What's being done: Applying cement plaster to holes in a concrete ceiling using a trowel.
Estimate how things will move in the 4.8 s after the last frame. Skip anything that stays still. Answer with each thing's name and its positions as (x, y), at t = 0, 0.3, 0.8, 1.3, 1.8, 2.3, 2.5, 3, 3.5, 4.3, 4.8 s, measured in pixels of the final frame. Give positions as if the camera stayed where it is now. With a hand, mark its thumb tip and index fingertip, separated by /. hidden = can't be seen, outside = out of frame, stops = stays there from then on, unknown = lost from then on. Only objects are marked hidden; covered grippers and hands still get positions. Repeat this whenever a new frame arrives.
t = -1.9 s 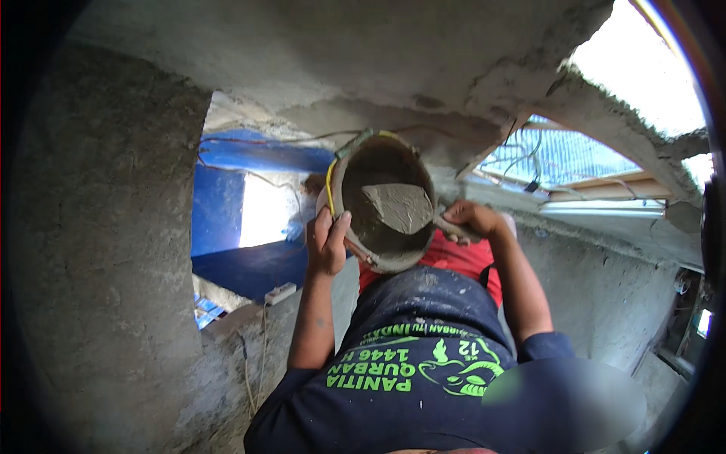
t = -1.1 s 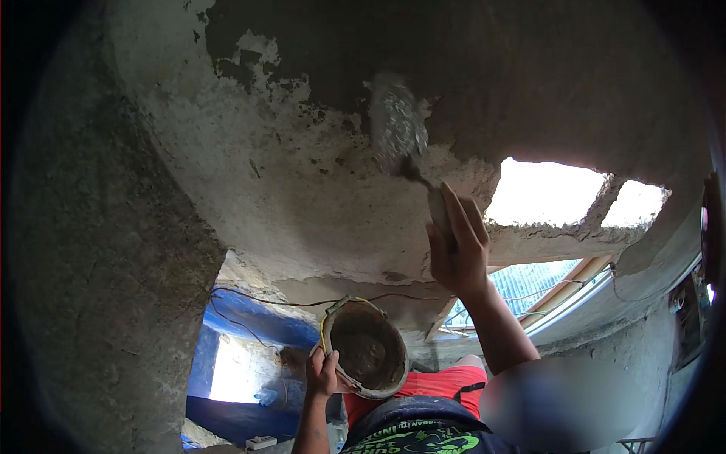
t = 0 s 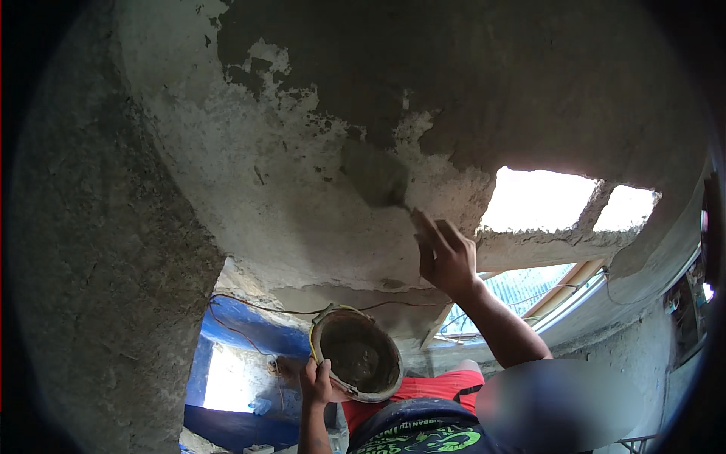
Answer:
pointed metal trowel: (383, 185) (422, 147) (416, 115) (436, 151) (433, 213) (403, 254) (406, 324) (392, 379) (443, 367) (400, 383) (447, 287)
left hand: (328, 360)/(329, 357) (328, 359)/(329, 357) (332, 357)/(331, 359) (329, 360)/(329, 360) (334, 356)/(331, 361) (334, 364)/(332, 364) (331, 360)/(327, 356) (325, 356)/(319, 356) (321, 354)/(318, 352) (327, 363)/(322, 366) (316, 367)/(309, 362)
right hand: (420, 236)/(414, 208) (442, 211)/(442, 180) (443, 189)/(445, 152) (450, 225)/(453, 196) (452, 262)/(457, 237) (429, 295)/(428, 272) (436, 343)/(427, 343) (429, 385)/(425, 381) (471, 376)/(472, 371) (436, 363)/(450, 369) (473, 326)/(451, 320)

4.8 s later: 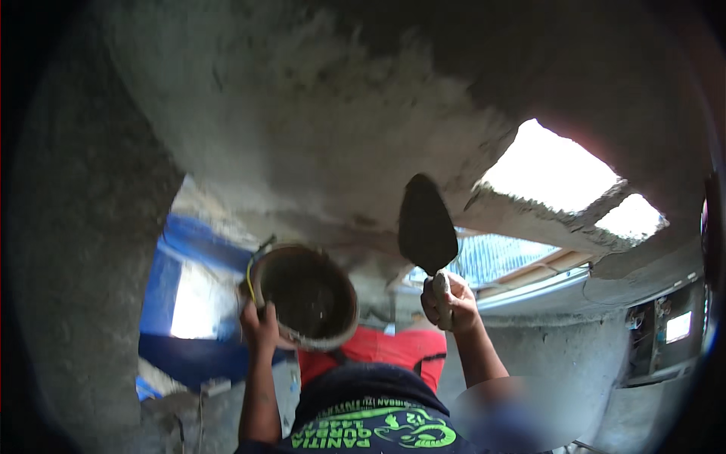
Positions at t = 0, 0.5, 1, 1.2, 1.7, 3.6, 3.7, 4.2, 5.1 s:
cement bucket with yellow handle: (303, 296) (307, 287) (308, 289) (308, 291) (319, 308) (317, 292) (321, 293) (321, 292) (320, 299)
pointed metal trowel: (430, 238) (434, 89) (375, 249) (361, 300) (329, 309) (423, 56) (402, 94) (449, 86) (356, 278)
left hand: (270, 304)/(263, 297) (271, 296)/(266, 290) (276, 298)/(267, 294) (280, 302)/(274, 301) (297, 320)/(292, 319) (284, 300)/(282, 301) (287, 300)/(287, 294) (288, 295)/(289, 293) (290, 306)/(286, 293)
right hand: (451, 293)/(427, 278) (437, 165)/(449, 132) (413, 287)/(413, 258) (411, 309)/(403, 289) (359, 313)/(359, 309) (442, 157)/(453, 117) (428, 171)/(428, 135) (458, 164)/(464, 134) (386, 309)/(389, 286)

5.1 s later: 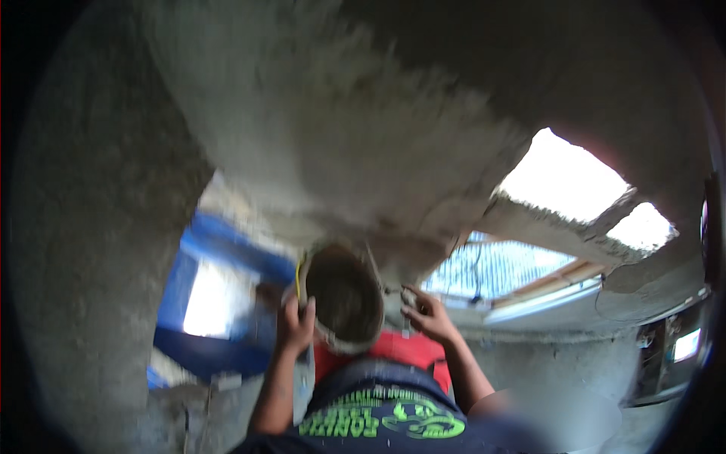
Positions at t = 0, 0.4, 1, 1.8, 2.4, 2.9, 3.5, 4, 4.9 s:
pointed metal trowel: (378, 278) (373, 317) (357, 308) (442, 204) (462, 185) (493, 177) (473, 207) (431, 174) (506, 156)
left hand: (312, 301)/(309, 289) (323, 303)/(318, 299) (321, 309)/(317, 311) (314, 298)/(314, 293) (308, 294)/(307, 297) (304, 297)/(301, 302) (309, 297)/(309, 291) stops
right hand: (405, 310)/(408, 288) (414, 321)/(406, 309) (375, 321)/(377, 321) (467, 273)/(433, 251) (478, 262)/(454, 229) (479, 235)/(499, 216) (464, 251)/(482, 234) (439, 227)/(450, 204) (491, 216)/(510, 198)

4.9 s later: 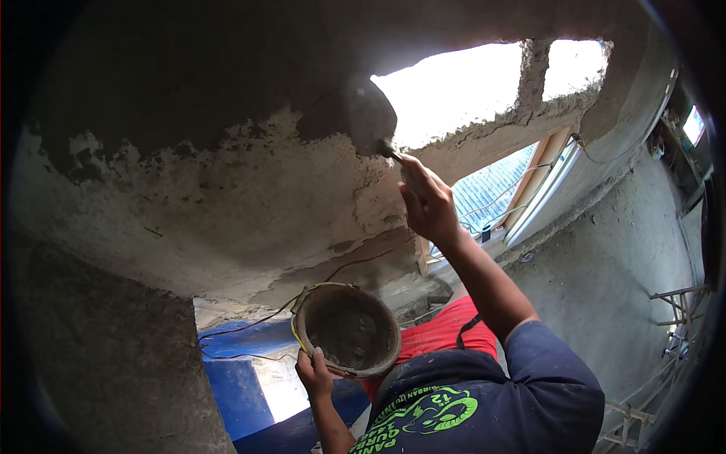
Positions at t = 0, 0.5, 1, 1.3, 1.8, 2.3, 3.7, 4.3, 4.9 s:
cement bucket with yellow handle: (347, 330) (346, 330) (350, 334) (344, 328) (339, 335) (328, 338) (339, 340) stops
pointed metal trowel: (374, 127) (377, 162) (391, 234) (397, 285) (393, 293) (376, 324) (361, 322) (373, 349) (394, 257)
left hand: (318, 349)/(319, 347) (317, 350)/(318, 347) (320, 352)/(318, 347) (317, 346)/(315, 346) (318, 354)/(312, 352) (302, 359)/(300, 355) (325, 366)/(320, 363) (327, 356)/(327, 358) (315, 358)/(318, 358)
right hand: (405, 189)/(407, 161) (399, 213)/(399, 187) (417, 273)/(414, 251) (431, 307)/(430, 309) (430, 323)/(426, 308) (414, 332)/(404, 321) (386, 302)/(383, 294) (386, 333)/(395, 337) (429, 270)/(413, 289)

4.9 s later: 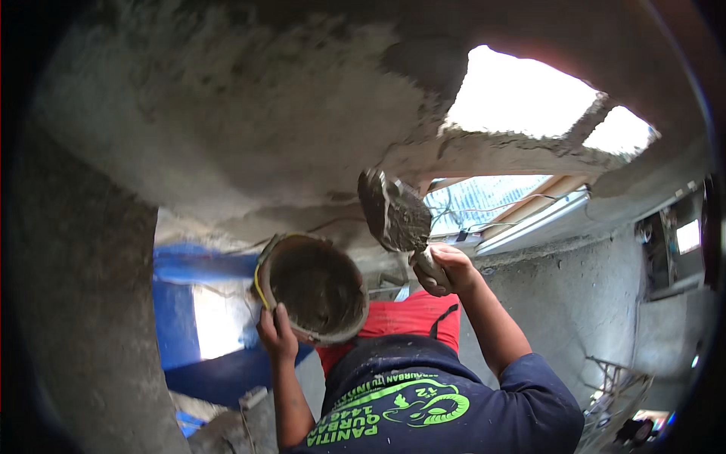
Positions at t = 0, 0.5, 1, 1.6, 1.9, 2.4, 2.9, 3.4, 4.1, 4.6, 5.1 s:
pointed metal trowel: (403, 222) (436, 136) (398, 166) (372, 143) (431, 134) (408, 137) (398, 190) (371, 155) (403, 188) (383, 127) (397, 135)
left hand: (280, 306)/(281, 306) (277, 298)/(277, 301) (274, 301)/(276, 300) (277, 299)/(277, 301) (272, 299)/(274, 301) (275, 295)/(276, 298) (273, 297)/(274, 297) (274, 296)/(275, 301) (272, 298)/(273, 298) (275, 294)/(276, 301) (269, 298)/(269, 298)
right hand: (436, 248)/(412, 262) (437, 202)/(448, 176) (405, 215)/(417, 191) (398, 196)/(405, 169) (423, 189)/(441, 167) (411, 188)/(426, 165) (408, 235)/(417, 211) (397, 201)/(403, 178) (417, 236)/(425, 212) (401, 182)/(410, 158) (407, 195)/(417, 169)

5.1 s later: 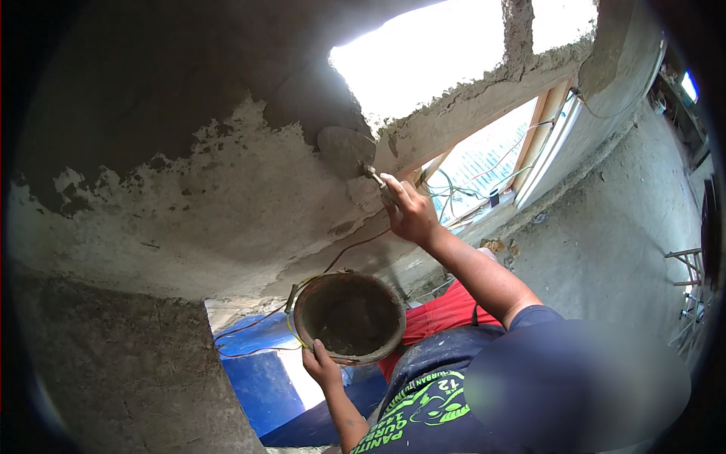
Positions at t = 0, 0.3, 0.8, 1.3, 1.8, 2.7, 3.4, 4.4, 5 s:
pointed metal trowel: (354, 158) (389, 197) (355, 138) (326, 197) (376, 210) (375, 326) (383, 288) (350, 191) (318, 195)
left hand: (315, 341)/(318, 341) (316, 341)/(321, 344) (320, 337)/(323, 338) (317, 339)/(318, 337) (320, 341)/(322, 340) (341, 340)/(342, 345) (328, 344)/(328, 337) (322, 340)/(327, 345) (327, 339)/(329, 335)
right hand: (392, 205)/(385, 178) (423, 232)/(418, 210) (396, 192)/(397, 169) (378, 225)/(371, 202) (414, 245)/(413, 224) (396, 309)/(395, 306) (418, 282)/(422, 295) (391, 224)/(380, 200) (368, 225)/(351, 201)

